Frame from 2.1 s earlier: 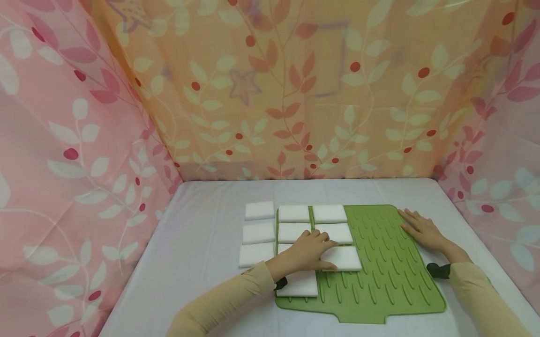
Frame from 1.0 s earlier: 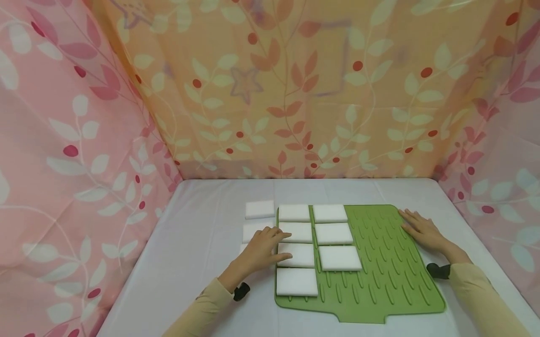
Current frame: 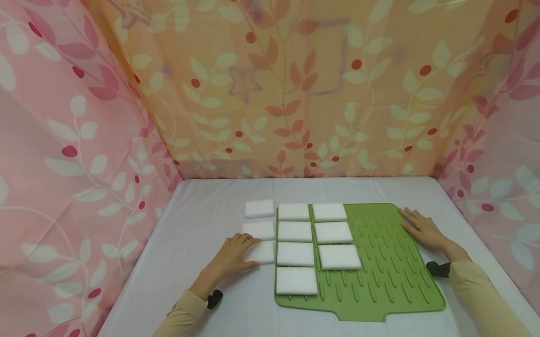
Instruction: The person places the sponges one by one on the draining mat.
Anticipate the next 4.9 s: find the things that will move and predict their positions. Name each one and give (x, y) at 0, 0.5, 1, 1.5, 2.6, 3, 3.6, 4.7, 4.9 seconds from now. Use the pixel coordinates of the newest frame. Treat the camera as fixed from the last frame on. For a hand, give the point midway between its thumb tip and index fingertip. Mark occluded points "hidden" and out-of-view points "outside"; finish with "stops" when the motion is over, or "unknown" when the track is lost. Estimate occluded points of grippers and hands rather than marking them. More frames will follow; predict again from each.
white rectangular sponge: (259, 252) (258, 251) (256, 248) (267, 247) (304, 256) (322, 264) (345, 280) (348, 285) (348, 285)
left hand: (259, 254) (255, 254) (253, 252) (264, 251) (304, 259) (323, 267) (345, 283) (347, 288) (343, 285)

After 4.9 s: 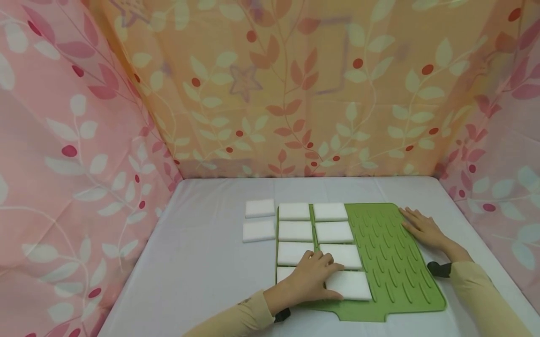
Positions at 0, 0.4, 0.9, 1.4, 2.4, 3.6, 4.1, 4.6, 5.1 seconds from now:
white rectangular sponge: (259, 230) (259, 230) (259, 230) (259, 230) (260, 230) (261, 223) (276, 220) (297, 221) (317, 222)
left hand: (344, 285) (328, 272) (303, 254) (281, 241) (255, 234) (253, 226) (269, 224) (292, 225) (312, 225)

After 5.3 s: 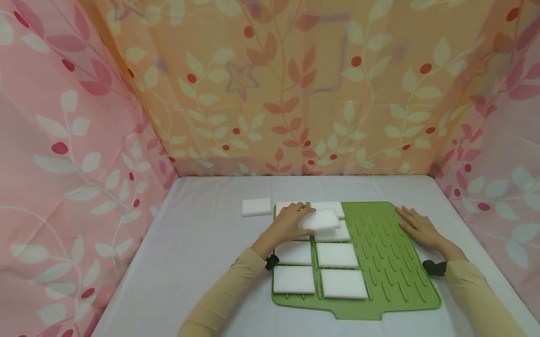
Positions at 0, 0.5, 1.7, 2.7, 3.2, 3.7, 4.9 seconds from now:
white rectangular sponge: (321, 220) (335, 219) (367, 221) stops
left hand: (315, 223) (330, 222) (362, 223) (366, 227) (366, 225) (357, 222) (321, 219)

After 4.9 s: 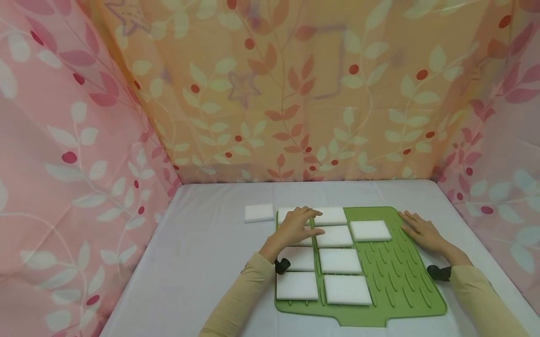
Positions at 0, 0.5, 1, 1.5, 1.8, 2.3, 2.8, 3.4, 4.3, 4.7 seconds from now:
white rectangular sponge: (259, 213) (259, 213) (259, 213) (259, 213) (259, 213) (262, 211) (262, 212) (271, 215) (292, 225) (300, 228)
left hand: (323, 224) (300, 219) (280, 218) (266, 214) (260, 213) (258, 213) (257, 214) (267, 217) (290, 227) (299, 229)

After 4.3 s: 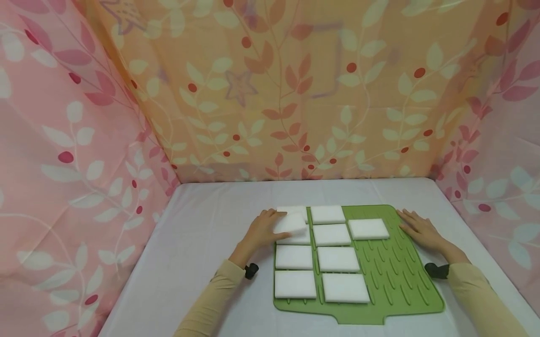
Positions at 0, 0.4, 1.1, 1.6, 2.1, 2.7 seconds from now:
white rectangular sponge: (289, 224) (297, 226) (318, 232) (337, 237) (359, 243) hidden
left hand: (288, 225) (297, 227) (319, 232) (337, 237) (359, 243) unknown

